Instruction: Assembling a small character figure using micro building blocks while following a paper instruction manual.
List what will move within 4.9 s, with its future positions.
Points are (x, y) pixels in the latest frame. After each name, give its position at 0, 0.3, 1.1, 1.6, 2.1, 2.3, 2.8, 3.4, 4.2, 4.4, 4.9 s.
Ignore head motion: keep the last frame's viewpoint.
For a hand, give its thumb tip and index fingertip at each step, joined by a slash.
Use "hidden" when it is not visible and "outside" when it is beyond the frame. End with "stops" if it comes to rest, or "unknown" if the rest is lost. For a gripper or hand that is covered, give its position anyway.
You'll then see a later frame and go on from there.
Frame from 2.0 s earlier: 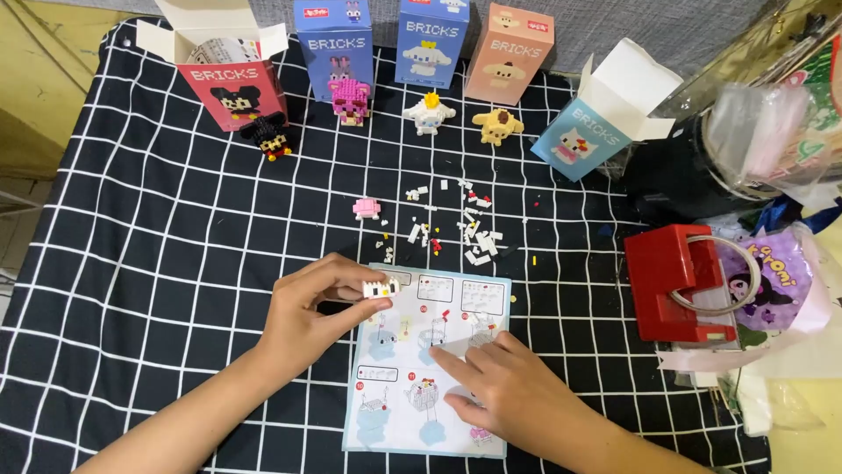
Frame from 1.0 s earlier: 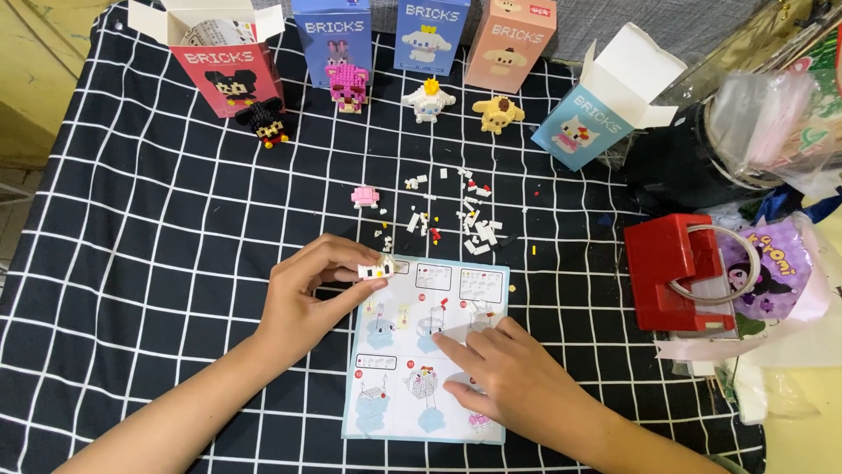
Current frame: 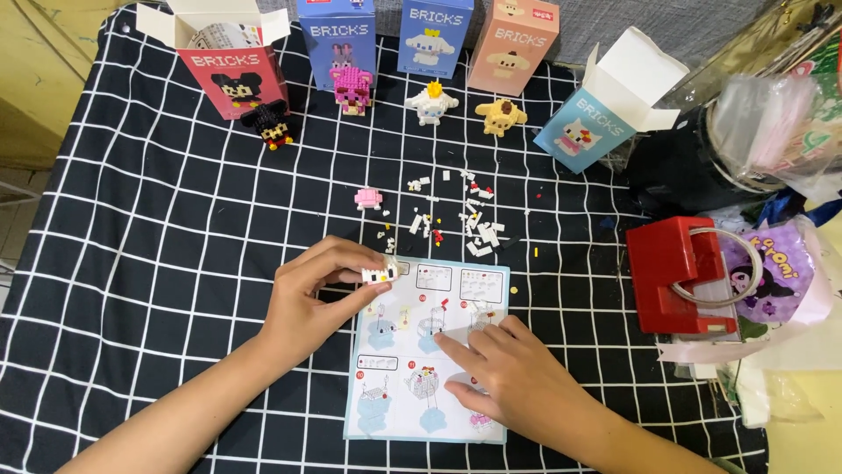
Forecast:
right hand: (450, 386)/(439, 338) (450, 386)/(439, 337) (451, 385)/(441, 337) (450, 386)/(446, 335) (451, 386)/(447, 337) (450, 385)/(447, 336) (452, 385)/(447, 336) (473, 342)/(468, 296) (504, 263)/(493, 256) (509, 264)/(501, 254) (517, 298)/(510, 291)

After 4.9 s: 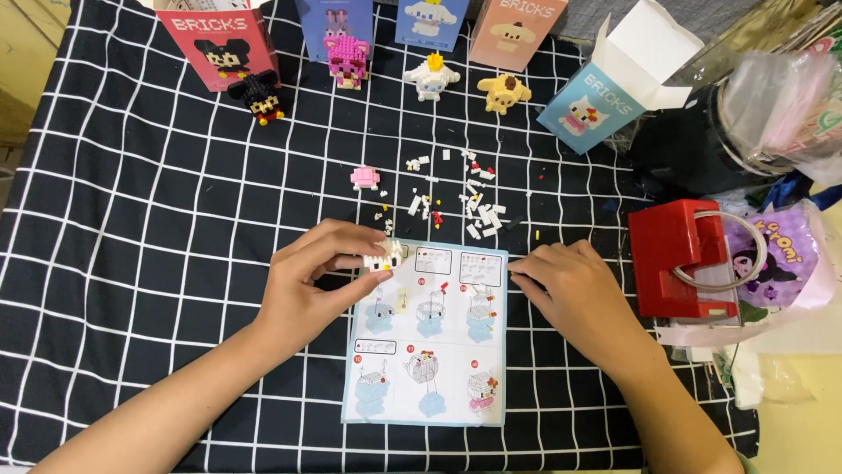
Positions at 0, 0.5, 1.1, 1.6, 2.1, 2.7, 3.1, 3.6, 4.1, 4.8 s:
left hand: (385, 275)/(385, 253) (383, 276)/(387, 259) (374, 269)/(377, 235) (376, 265)/(380, 243) (384, 273)/(388, 254) (389, 289)/(399, 273) (390, 289)/(403, 267) stops
right hand: (517, 282)/(510, 275) (521, 266)/(512, 255) (529, 236)/(523, 224) (515, 243)/(505, 235) (474, 293)/(453, 282) (471, 303)/(456, 293) stops

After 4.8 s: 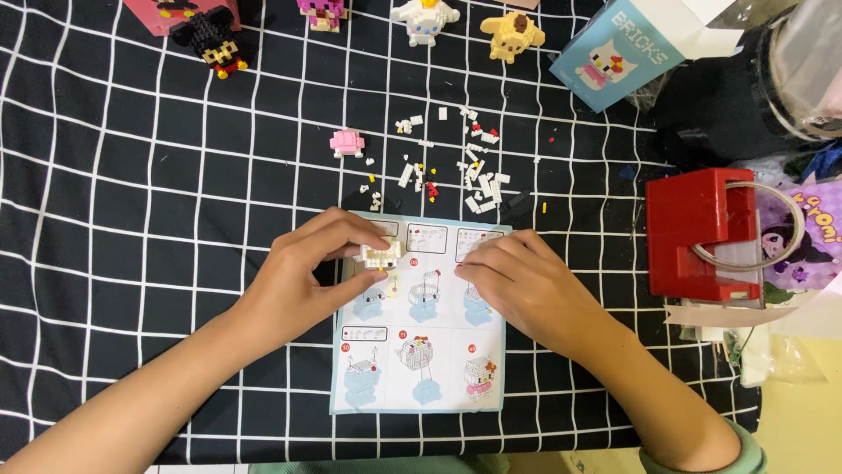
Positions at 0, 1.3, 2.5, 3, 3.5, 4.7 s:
white micro-brick character head: (380, 254) (385, 260) (415, 309) (419, 308) (421, 310) (391, 268)
left hand: (378, 276)/(389, 247) (383, 280)/(387, 255) (425, 343)/(434, 285) (430, 340)/(435, 279) (434, 344)/(437, 284) (402, 302)/(402, 237)
right hand: (473, 284)/(459, 278) (473, 286)/(458, 278) (439, 325)/(430, 319) (442, 322)/(436, 318) (447, 318)/(438, 322) (510, 213)/(508, 209)

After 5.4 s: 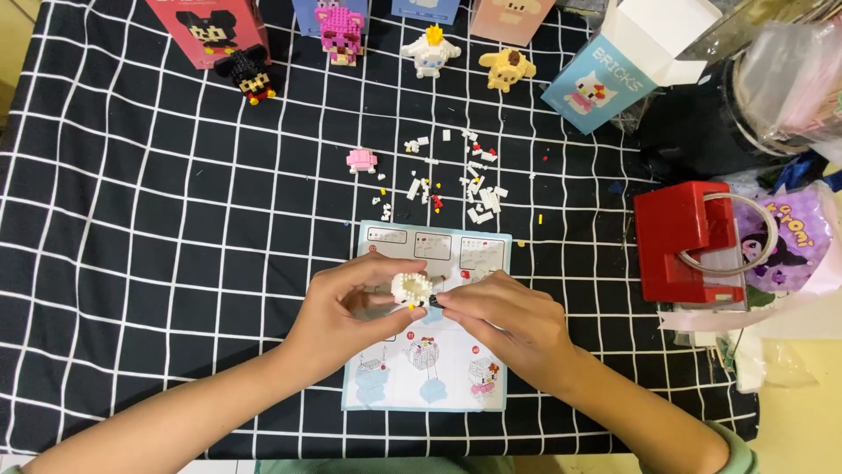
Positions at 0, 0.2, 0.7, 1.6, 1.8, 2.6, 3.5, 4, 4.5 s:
white micro-brick character head: (412, 290) (411, 288) (412, 293) (406, 291) (408, 293) (415, 310) (418, 310) (414, 329) (414, 330)
small black brick separator tool: (435, 300) (431, 300) (430, 304) (427, 304) (432, 305) (441, 320) (445, 322) (442, 332) (444, 332)
left hand: (421, 316)/(423, 266) (418, 315)/(422, 263) (421, 320)/(426, 266) (419, 318)/(419, 267) (419, 321)/(419, 265) (424, 347)/(423, 293) (430, 345)/(427, 288) (429, 358)/(427, 313) (429, 357)/(426, 323)
right hand: (453, 310)/(436, 302) (457, 312)/(441, 303) (460, 317)/(439, 303) (453, 309)/(439, 305) (456, 315)/(441, 303) (472, 330)/(445, 320) (470, 335)/(445, 316) (466, 340)/(444, 324) (468, 340)/(448, 324)

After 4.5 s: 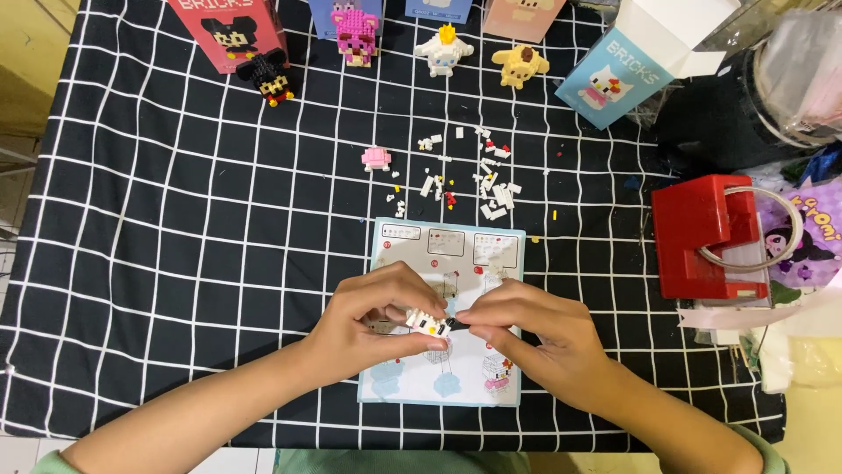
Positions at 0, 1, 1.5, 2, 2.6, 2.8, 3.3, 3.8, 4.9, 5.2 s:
white micro-brick character head: (428, 323) (431, 324) (431, 326) (426, 329) (434, 323) (437, 322) (446, 321) (450, 331) (450, 337) (448, 339)
small black brick separator tool: (457, 324) hidden hidden (443, 300) (452, 297) (453, 296) (467, 286) hidden hidden hidden
right hand: (480, 333)/(461, 317) (433, 331)/(442, 327) (438, 344)/(442, 333) (434, 343)/(434, 335) (435, 341)/(444, 326) (445, 340)/(446, 326) (445, 344)/(455, 305) (448, 351)/(457, 317) (457, 350)/(467, 324) (456, 353)/(463, 327)

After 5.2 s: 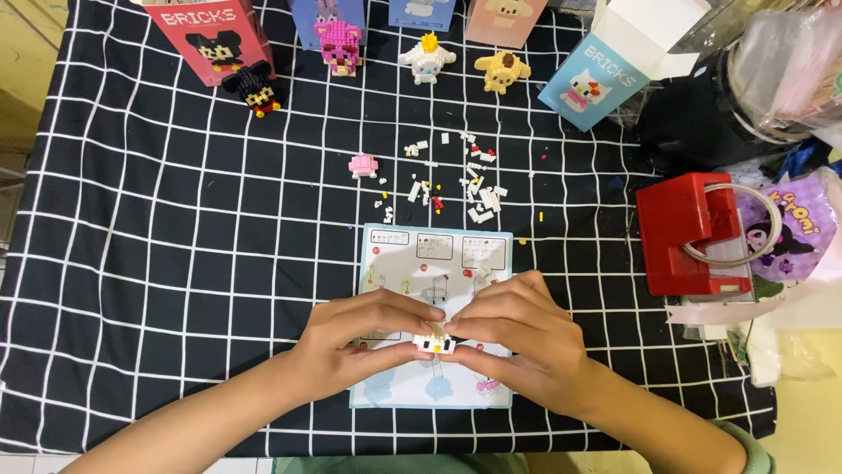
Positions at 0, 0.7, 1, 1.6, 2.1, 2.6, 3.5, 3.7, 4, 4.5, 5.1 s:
white micro-brick character head: (434, 341) (432, 337) (420, 343) (422, 349) (417, 340) (421, 341) (417, 338) (416, 337) (414, 338) (412, 321) (393, 277)
small black brick separator tool: hidden hidden (449, 339) (448, 344) (443, 336) (451, 332) (461, 312) (460, 312) (461, 310) (506, 248) (509, 245)
left hand: (426, 363)/(430, 333) (426, 359)/(428, 322) (434, 376)/(432, 330) (433, 379)/(432, 348) (437, 360)/(428, 340) (437, 364)/(431, 339) (432, 368)/(419, 335) (428, 367)/(410, 325) (428, 366)/(412, 334) (420, 344)/(403, 330) (398, 291)/(396, 286)
right hand: (443, 355)/(449, 329) (452, 352)/(454, 322) (456, 343)/(444, 331) (463, 350)/(440, 337) (456, 340)/(442, 331) (457, 341)/(443, 326) (462, 325)/(454, 311) (462, 323)/(454, 309) (461, 322)/(453, 308) (505, 263)/(503, 250) (516, 254)/(511, 248)

